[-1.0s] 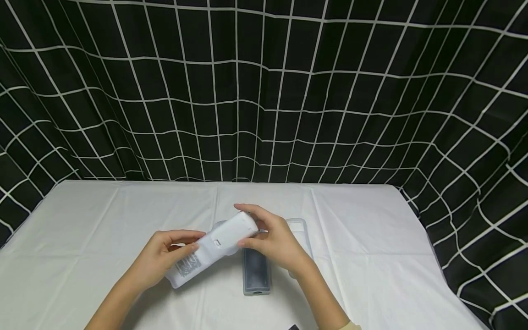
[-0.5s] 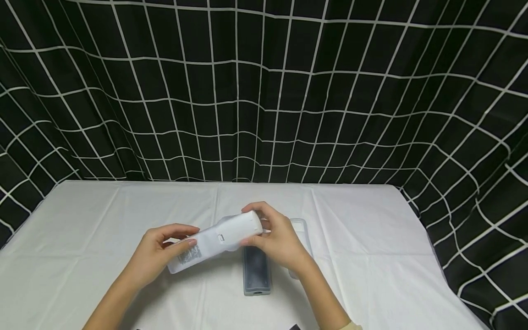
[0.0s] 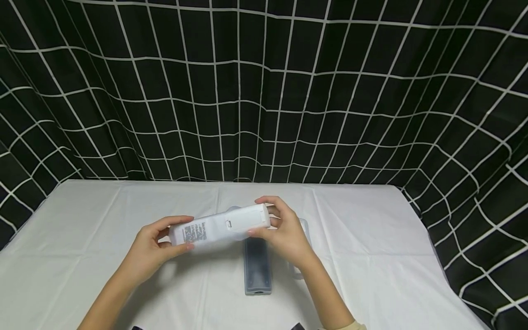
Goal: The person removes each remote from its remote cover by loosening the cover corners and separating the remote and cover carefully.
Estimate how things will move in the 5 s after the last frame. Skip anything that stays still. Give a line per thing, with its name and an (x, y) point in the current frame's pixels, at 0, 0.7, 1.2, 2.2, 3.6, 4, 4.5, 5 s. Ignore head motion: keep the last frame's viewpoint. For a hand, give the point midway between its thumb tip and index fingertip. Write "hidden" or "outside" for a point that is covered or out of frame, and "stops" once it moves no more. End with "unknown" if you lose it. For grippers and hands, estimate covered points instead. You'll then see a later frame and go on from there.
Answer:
left hand: (211, 226) (203, 223) (200, 216) (192, 216) (188, 216) stops
right hand: (265, 213) (262, 220) (265, 219) (264, 223) stops

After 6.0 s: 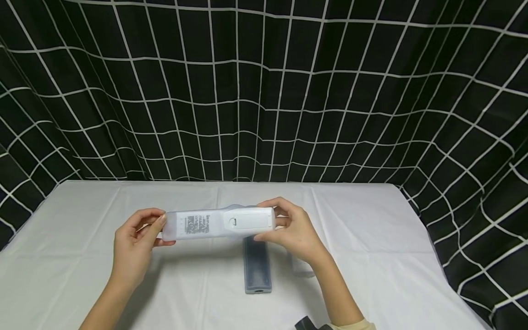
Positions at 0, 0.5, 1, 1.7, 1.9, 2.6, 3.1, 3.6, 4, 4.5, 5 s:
long white remote with QR label: (225, 222) (226, 221) (227, 220) (230, 220) (231, 220) (232, 219) (233, 219) (235, 218) (236, 218) stops
long translucent silicone remote cover: (207, 224) (205, 223) (204, 223) (205, 223) (204, 223) (202, 221) (201, 222) (199, 222) (199, 221) stops
right hand: (269, 218) (270, 214) (272, 215) (274, 215) (275, 214) (276, 214) (277, 213) (279, 213) stops

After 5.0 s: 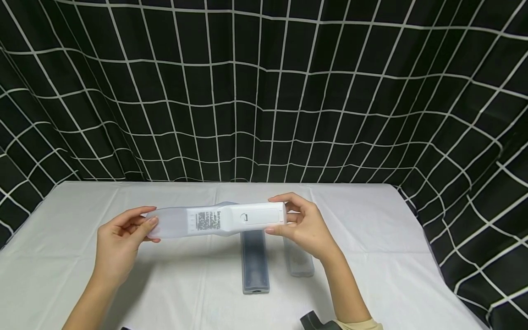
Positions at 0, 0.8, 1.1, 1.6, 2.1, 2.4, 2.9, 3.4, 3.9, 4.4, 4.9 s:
long white remote with QR label: (237, 217) (240, 216) (242, 216) (247, 214) (249, 214) (250, 216) (252, 217) (252, 222) (254, 223) (253, 233) (251, 237)
long translucent silicone remote cover: (192, 221) (188, 221) (187, 221) (187, 220) (190, 225) (194, 237) (203, 250) (207, 261) (213, 266) (218, 274) (215, 270)
left hand: (179, 211) (176, 209) (175, 209) (175, 210) (180, 218) (190, 223) (208, 238) (220, 243) (225, 248) stops
right hand: (280, 213) (283, 211) (284, 211) (289, 207) (291, 201) (293, 195) (296, 193) (293, 192) (292, 188) (288, 195) (292, 199)

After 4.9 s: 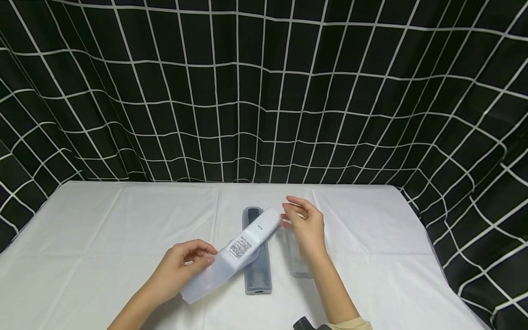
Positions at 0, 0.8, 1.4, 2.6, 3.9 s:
long white remote with QR label: (253, 237) (250, 239) (247, 238) (241, 216) (235, 232)
long translucent silicone remote cover: (218, 270) (221, 284) (220, 290) (207, 280) (156, 271)
left hand: (231, 248) (239, 259) (235, 264) (219, 263) (178, 256)
right hand: (295, 200) (281, 208) (277, 203) (276, 186) (263, 195)

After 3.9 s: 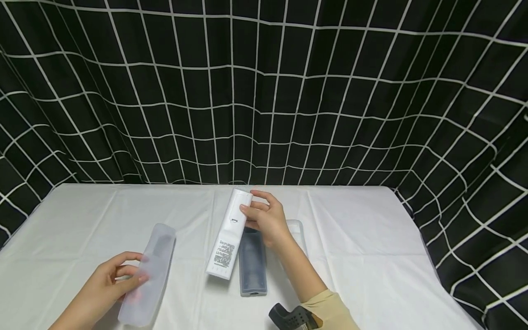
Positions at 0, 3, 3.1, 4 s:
long white remote with QR label: (230, 234) (202, 255) stops
long translucent silicone remote cover: (150, 273) (82, 264) stops
right hand: (258, 197) (229, 217) (229, 217) (241, 211)

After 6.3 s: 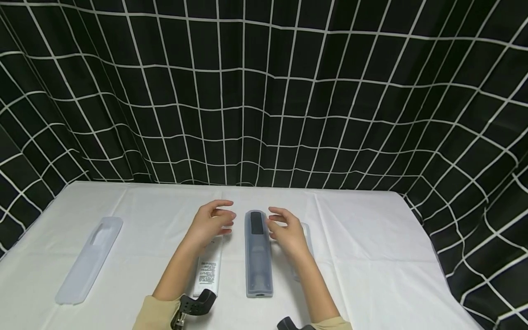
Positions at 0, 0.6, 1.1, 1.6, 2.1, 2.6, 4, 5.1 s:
black remote in translucent cover: (258, 253) (258, 253) (258, 252) (258, 252) (260, 250) (261, 252) (261, 237) (261, 238)
left hand: (247, 206) (259, 212) (260, 216) (261, 215) (264, 208) (266, 203) (264, 199) (264, 207)
right hand: (280, 210) (278, 213) (278, 216) (278, 215) (282, 207) (281, 203) (283, 199) (285, 206)

